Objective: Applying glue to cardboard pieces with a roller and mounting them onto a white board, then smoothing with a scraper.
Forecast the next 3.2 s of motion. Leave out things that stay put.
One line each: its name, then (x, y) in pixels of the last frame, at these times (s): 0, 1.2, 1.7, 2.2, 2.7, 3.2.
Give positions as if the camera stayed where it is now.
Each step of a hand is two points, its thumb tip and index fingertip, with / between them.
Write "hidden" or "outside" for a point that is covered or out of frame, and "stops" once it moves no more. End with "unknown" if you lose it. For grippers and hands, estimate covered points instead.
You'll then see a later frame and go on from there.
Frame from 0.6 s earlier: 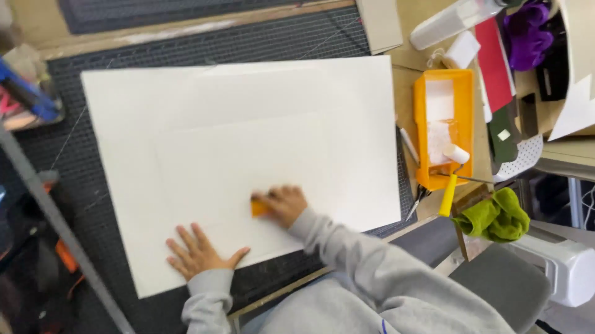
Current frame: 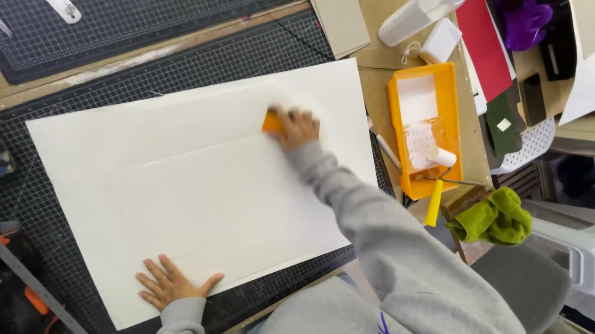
orange plastic scraper: (272, 122) hidden (409, 226) stops
left hand: (222, 273)/(158, 253) (1, 210)/outside outside outside outside outside

